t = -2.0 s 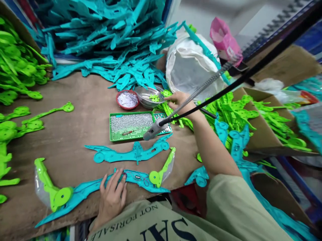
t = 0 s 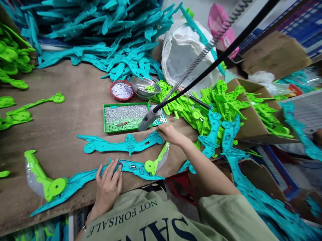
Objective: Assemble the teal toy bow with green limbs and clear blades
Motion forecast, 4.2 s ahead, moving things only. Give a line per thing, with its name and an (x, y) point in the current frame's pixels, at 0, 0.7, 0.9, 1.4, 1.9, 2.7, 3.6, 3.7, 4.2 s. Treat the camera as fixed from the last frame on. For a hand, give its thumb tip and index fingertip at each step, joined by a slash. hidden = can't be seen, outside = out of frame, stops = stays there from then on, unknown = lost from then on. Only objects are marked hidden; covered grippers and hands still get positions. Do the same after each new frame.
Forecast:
right hand: (161, 132)/(156, 133) (160, 136)/(154, 137) (160, 136)/(155, 137) (159, 136)/(154, 136) (95, 140)/(91, 141) (92, 138)/(87, 137) (90, 142)/(89, 143) (91, 142)/(89, 143) (87, 142)/(83, 136)

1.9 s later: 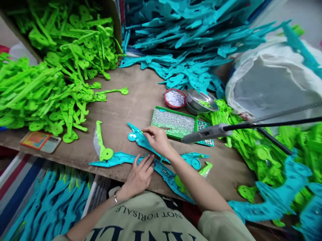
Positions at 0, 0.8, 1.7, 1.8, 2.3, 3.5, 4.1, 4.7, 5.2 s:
right hand: (144, 132)/(140, 132) (138, 130)/(134, 127) (136, 133)/(134, 133) (136, 132)/(134, 132) (134, 131)/(133, 125) (202, 157)/(196, 155) (199, 155)/(193, 152) (184, 163)/(178, 149) (184, 167)/(175, 159)

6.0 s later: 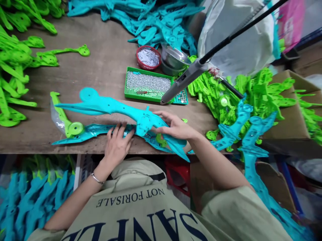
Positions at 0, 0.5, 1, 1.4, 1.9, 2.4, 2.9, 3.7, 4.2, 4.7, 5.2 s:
teal bow cover shell: (144, 120) (178, 127) (176, 120) (120, 103) (110, 97) (104, 101) stops
small red-handled screwdriver: (143, 92) (143, 92) (143, 92) (143, 92) (143, 92) (141, 90) (141, 74) (96, 109) (92, 109) (77, 102) (66, 107)
left hand: (131, 138)/(133, 130) (140, 133)/(143, 127) (141, 133)/(144, 125) (141, 133)/(144, 125) (140, 133)/(144, 125) (140, 133)/(145, 125) (140, 133)/(144, 125) (143, 135)/(145, 126) stops
right hand: (153, 131)/(148, 114) (180, 133)/(177, 126) (179, 128)/(177, 119) (116, 116)/(111, 111) (119, 101)/(119, 92) (142, 90)/(138, 89) (133, 73)/(129, 71) (89, 97)/(97, 97) (86, 100)/(89, 96) (68, 99)/(68, 95) (61, 106)/(58, 106)

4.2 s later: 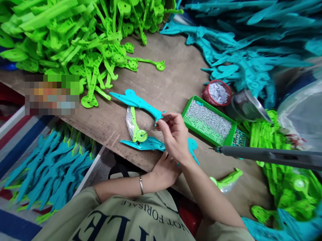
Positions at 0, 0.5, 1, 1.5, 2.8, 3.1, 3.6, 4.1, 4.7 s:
teal bow cover shell: (157, 116) (157, 116) (157, 116) (157, 116) (168, 117) (200, 145) (189, 151) (186, 157) (183, 157)
small red-handled screwdriver: (154, 127) (148, 117) (133, 114) (143, 105) (195, 119) stops
left hand: (177, 167)/(185, 159) (178, 168)/(184, 159) (178, 169)/(184, 160) (177, 167)/(185, 160) (176, 165)/(180, 160) (179, 167)/(184, 159) (180, 169)/(185, 160) (182, 169)/(180, 159) (177, 175)/(176, 164)
right hand: (158, 120)/(160, 116) (147, 115)/(147, 110) (132, 113)/(129, 111) (146, 105)/(144, 104) (187, 137)/(187, 127) (212, 171)/(207, 154) (200, 171)/(202, 156) (199, 174)/(199, 160) (194, 170)/(192, 159)

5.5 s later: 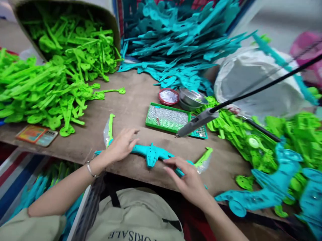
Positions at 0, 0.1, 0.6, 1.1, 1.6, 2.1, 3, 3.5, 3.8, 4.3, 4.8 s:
teal bow cover shell: (151, 154) (152, 154) (152, 156) (154, 153) (154, 155) (154, 153) (150, 150) (152, 153) (153, 151) (151, 143) (149, 141)
teal bow body with green limbs: (149, 157) (150, 157) (149, 158) (149, 156) (148, 156) (148, 154) (143, 153) (144, 155) (146, 152) (147, 146) (146, 144)
left hand: (137, 138)/(140, 132) (150, 141)/(152, 135) (154, 151)/(153, 146) (158, 157)/(155, 150) (158, 159)/(157, 150) (162, 152)/(155, 148) (181, 166)/(172, 165) (185, 172)/(174, 169) (184, 170)/(172, 168) (184, 160)/(174, 160) (181, 157)/(173, 157)
right hand: (164, 166)/(162, 163) (156, 176)/(155, 176) (155, 162)/(152, 161) (153, 157)/(151, 156) (182, 145)/(178, 153) (157, 147)/(161, 152) (202, 163)/(200, 174) (186, 171)/(189, 164) (190, 171)/(186, 166) (187, 173)/(188, 183) (185, 171)/(181, 175)

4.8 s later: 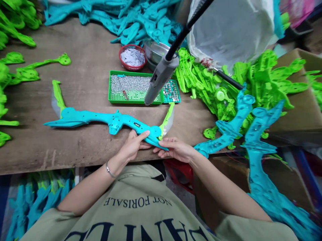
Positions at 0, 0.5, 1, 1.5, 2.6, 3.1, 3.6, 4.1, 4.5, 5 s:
teal bow cover shell: (116, 123) (117, 126) (125, 126) (126, 127) (113, 123) stops
teal bow body with green limbs: (116, 126) (116, 129) (125, 129) (126, 130) (114, 126) stops
gray electric screwdriver: (162, 78) (162, 78) (162, 78) (162, 78) (167, 79) (179, 69) (177, 72) (188, 68) (204, 118) hidden
left hand: (152, 130)/(147, 130) (150, 140)/(145, 140) (147, 143)/(142, 141) (148, 144)/(144, 141) (150, 132)/(144, 132) (148, 132)/(147, 135) (149, 134)/(149, 136) (151, 133)/(148, 134) stops
right hand: (157, 142)/(156, 146) (157, 147)/(158, 130) (159, 150)/(156, 137) (160, 150)/(156, 138) (152, 100)/(167, 82) (158, 72)/(161, 70) (158, 76)/(161, 75) (163, 71)/(164, 72) (169, 129)/(169, 124) unknown

